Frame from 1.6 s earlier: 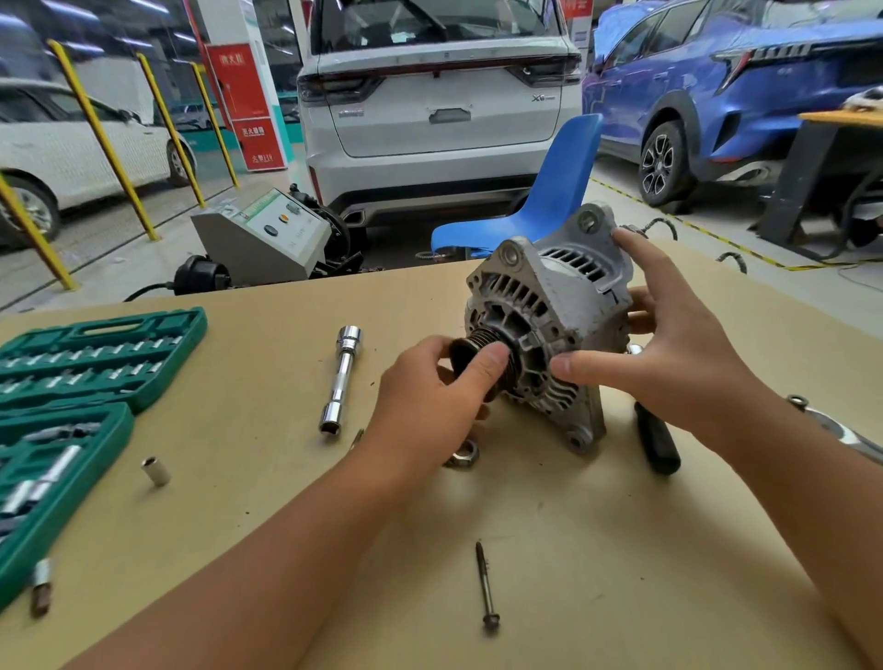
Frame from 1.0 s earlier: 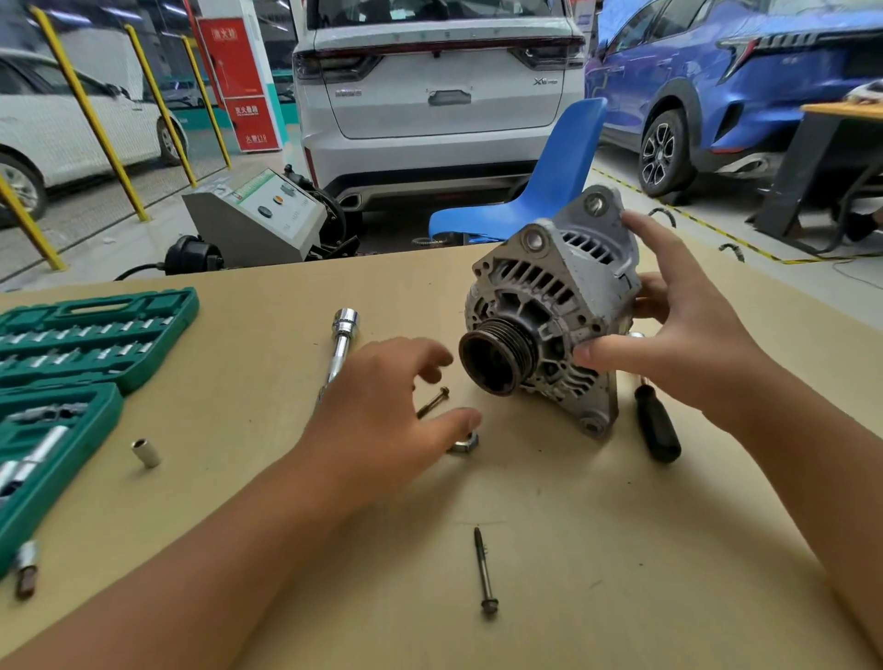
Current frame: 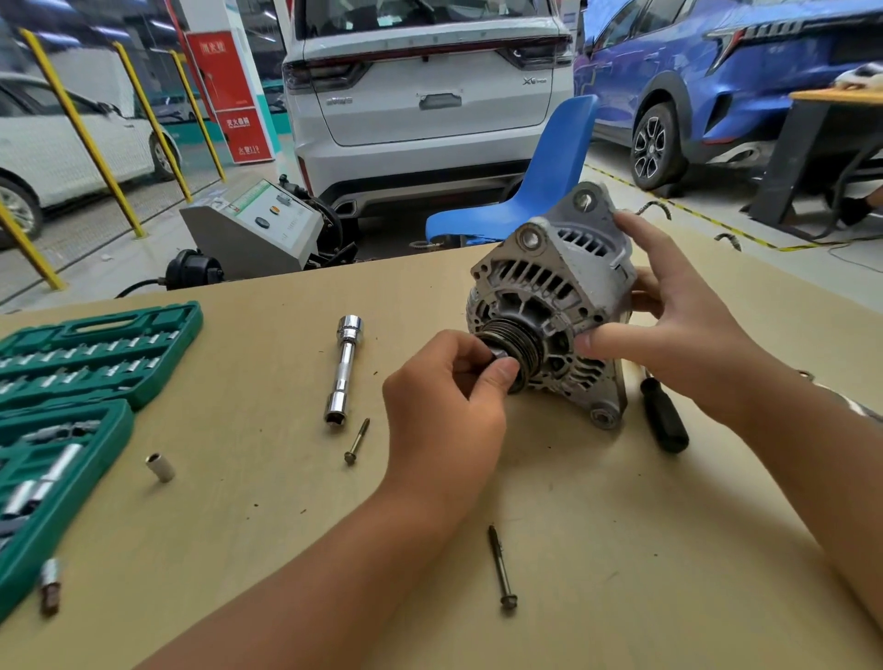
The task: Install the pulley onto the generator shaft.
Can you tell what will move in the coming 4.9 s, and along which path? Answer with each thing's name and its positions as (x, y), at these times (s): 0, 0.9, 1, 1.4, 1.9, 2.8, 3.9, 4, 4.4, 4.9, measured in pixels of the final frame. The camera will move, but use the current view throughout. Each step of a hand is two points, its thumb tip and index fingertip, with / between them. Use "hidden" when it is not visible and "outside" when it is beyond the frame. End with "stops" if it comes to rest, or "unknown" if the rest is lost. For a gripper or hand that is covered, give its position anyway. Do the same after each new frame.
black grooved pulley: (508, 348) (492, 347) (492, 348) (495, 346) (529, 358) (539, 358) (528, 348) stops
silver flange nut: (497, 358) hidden hidden hidden (471, 412) (471, 412) (514, 358) hidden hidden hidden
left hand: (506, 362)/(498, 362) (477, 348)/(448, 331) (487, 356)/(456, 327) (478, 364)/(489, 312) (525, 383)/(472, 250) (507, 359)/(475, 296) (517, 362)/(493, 356) (517, 361)/(482, 364) (529, 354)/(488, 367) (517, 370)/(509, 365)
right hand: (585, 349)/(609, 210) (566, 343)/(613, 205) (562, 339)/(623, 198) (489, 396)/(595, 205) (550, 396)/(578, 222) (568, 386)/(573, 231) (548, 387)/(570, 231) stops

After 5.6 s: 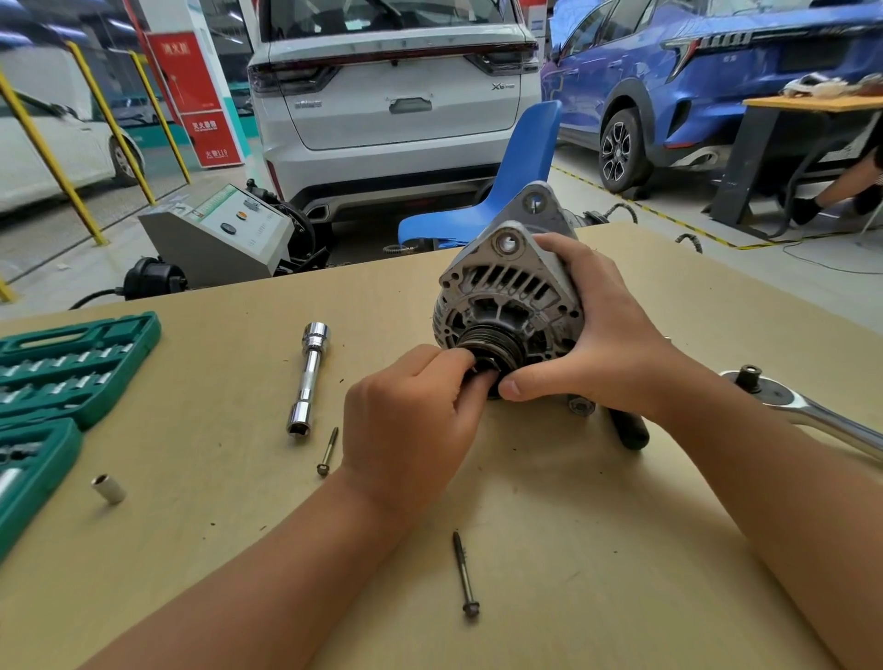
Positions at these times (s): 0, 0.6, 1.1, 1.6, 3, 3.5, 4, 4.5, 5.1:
black grooved pulley: (488, 354) (489, 353) (484, 351) (485, 353) (475, 361) (481, 361) (481, 361) (547, 356) (546, 359)
chrome extension bar with socket: (308, 378) (308, 378) (308, 378) (308, 378) (311, 310) (380, 399) (399, 433) (422, 452) (415, 444)
left hand: (477, 365)/(466, 365) (465, 362)/(461, 376) (481, 369)/(466, 378) (477, 372)/(476, 361) (311, 329)/(311, 292) (428, 351)/(416, 361) (441, 410)/(459, 376) (467, 417)/(472, 392) (462, 396)/(458, 355)
right hand: (510, 391)/(530, 235) (508, 390)/(530, 236) (506, 390)/(528, 237) (504, 390)/(528, 239) (475, 361)/(530, 227) (485, 376)/(527, 259) (521, 377)/(522, 378) (556, 370)/(577, 383) (574, 362)/(564, 390)

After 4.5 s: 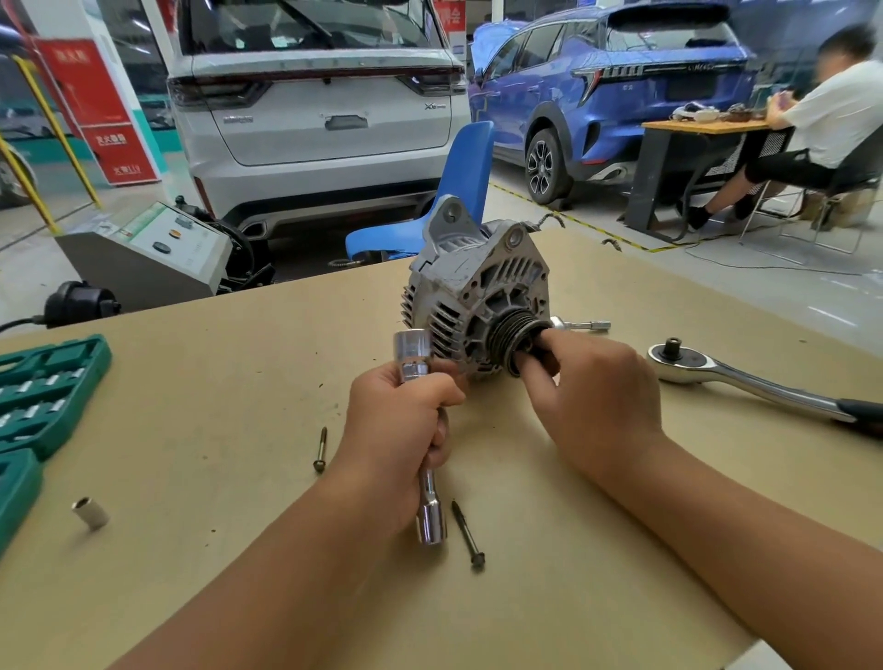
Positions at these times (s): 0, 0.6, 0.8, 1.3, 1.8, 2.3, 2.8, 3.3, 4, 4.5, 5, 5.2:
chrome extension bar with socket: (421, 431) (415, 424) (412, 424) (429, 422) (633, 419) (607, 403) (594, 397) (586, 403) (586, 403) (584, 402) (578, 399) (585, 402)
left hand: (453, 400)/(456, 377) (447, 382)/(441, 345) (439, 383)/(432, 348) (412, 325)/(448, 350) (544, 349)/(605, 374) (560, 376)/(584, 372) (564, 382)/(582, 384) (569, 381)/(583, 390) (573, 396)/(585, 389) (576, 402)/(586, 401) (581, 397)/(593, 404) (586, 389)/(597, 399)
right hand: (524, 353)/(542, 363) (538, 344)/(532, 370) (522, 350)/(528, 369) (540, 343)/(536, 361) (627, 455)/(660, 440) (601, 435)/(613, 419) (629, 430)/(636, 428) (613, 432)/(607, 430) (585, 444)/(613, 452) (609, 430)/(612, 476) (626, 425)/(609, 467) (584, 461)/(625, 429)

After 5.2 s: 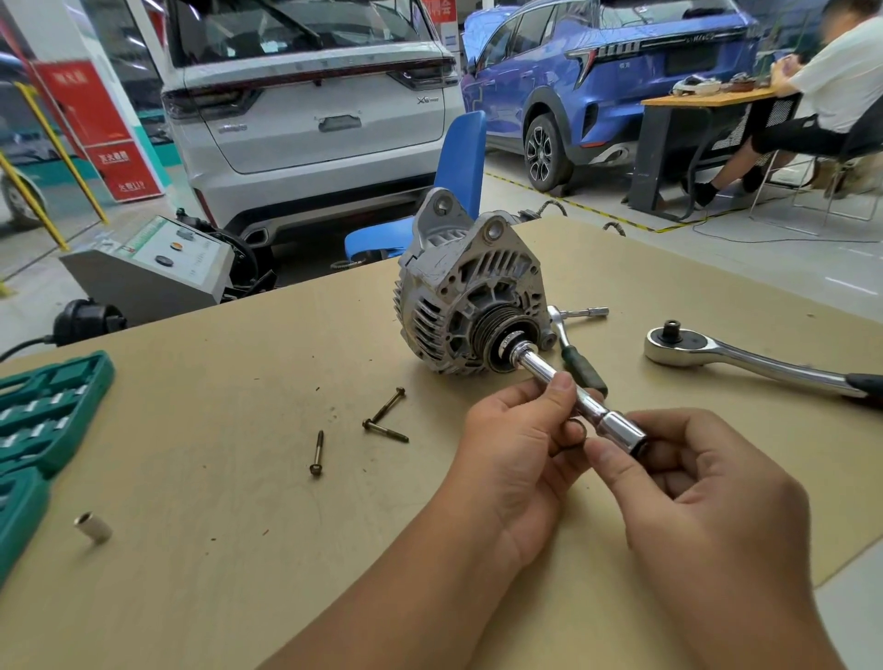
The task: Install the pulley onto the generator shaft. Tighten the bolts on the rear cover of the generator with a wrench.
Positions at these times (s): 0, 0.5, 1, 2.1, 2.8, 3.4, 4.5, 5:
silver generator (alternator): (469, 285) (469, 285) (469, 285) (456, 286) (435, 282) (418, 293) (426, 309) (436, 310)
black grooved pulley: (505, 338) (505, 338) (505, 338) (480, 361) (433, 373) (429, 390) hidden hidden
silver flange nut: (509, 338) (509, 338) (509, 338) (478, 360) hidden hidden hidden hidden
chrome extension bar with socket: (573, 392) (571, 400) (455, 318) (207, 341) (153, 331) hidden (184, 399) (184, 399)
left hand: (578, 379)/(589, 388) (579, 378)/(581, 389) (503, 310)/(503, 341) (243, 341)/(166, 260) (183, 343)/(171, 342) (279, 317)/(262, 310) (378, 413)/(364, 390) (365, 442)/(372, 430)
right hand: (578, 452)/(617, 418) (577, 460)/(604, 464) (635, 439)/(608, 447) (483, 289)/(463, 247) (463, 345)/(449, 238) (447, 362)/(439, 241) (504, 229)/(493, 205) (516, 227)/(488, 264)

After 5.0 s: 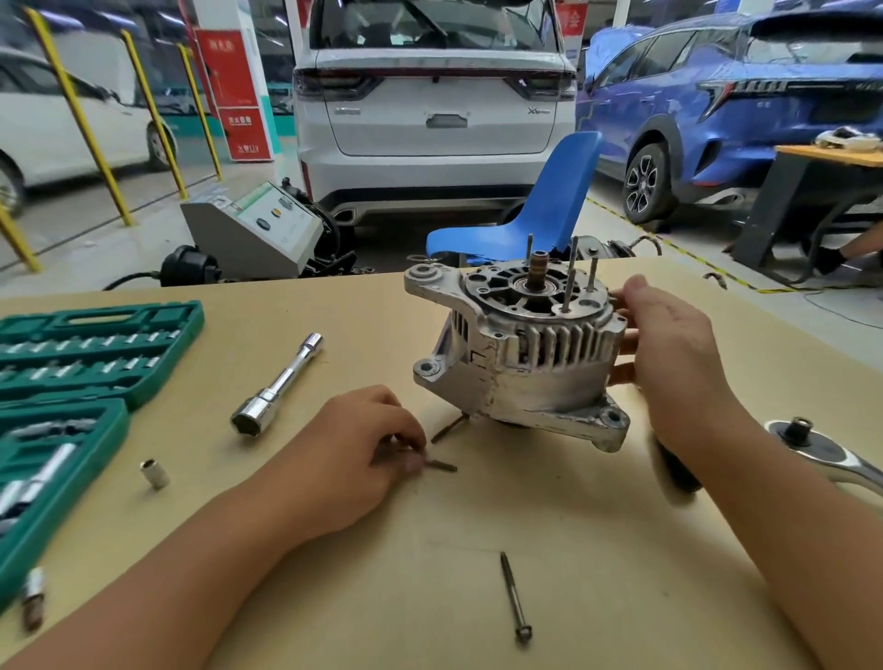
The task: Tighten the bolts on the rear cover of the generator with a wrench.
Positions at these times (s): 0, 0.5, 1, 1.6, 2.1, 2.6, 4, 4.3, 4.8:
long dark bolt: (435, 464) (414, 408) (401, 390) (456, 288) (471, 305) (483, 313) hidden hidden hidden
small ratchet wrench with dark handle: (676, 467) (676, 467) (670, 431) (670, 431) (662, 451) (674, 454) (802, 137) (657, 121) (555, 167)
left hand: (421, 460)/(431, 450) (386, 407)/(401, 407) (393, 354)/(391, 342) (454, 254)/(456, 237) (478, 268)/(484, 247) (492, 275)/(497, 256) (471, 307)/(480, 300) (461, 244)/(482, 213) (504, 306)/(496, 289)
right hand: (639, 273)/(595, 306) (617, 283)/(598, 314) (616, 383)/(640, 353) (610, 344)/(606, 331) (599, 378)/(594, 366) (597, 384)/(595, 374) (650, 86)/(665, 53) (505, 217)/(515, 190) (493, 267)/(485, 232)

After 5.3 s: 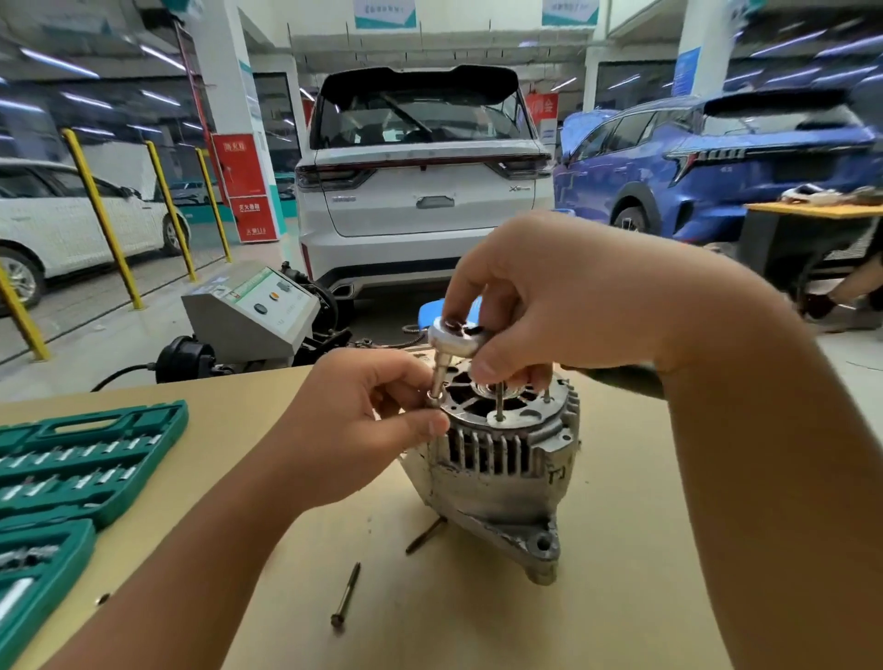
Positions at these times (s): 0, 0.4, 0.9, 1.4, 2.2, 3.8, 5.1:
small ratchet wrench with dark handle: (483, 343) (448, 320) (443, 324) (465, 337) (462, 324) (504, 335) (514, 338)
left hand: (446, 424)/(447, 408) (440, 378)/(443, 376) (445, 378)/(451, 380) (453, 385)/(457, 370) (450, 371)/(455, 354) (496, 397)/(493, 395) (509, 394)/(505, 402)
right hand: (474, 375)/(448, 331) (455, 316)/(385, 308) (462, 320)/(435, 330) (448, 355)/(465, 363) (455, 340)/(418, 329) (501, 362)/(495, 360) (521, 361)/(501, 339)

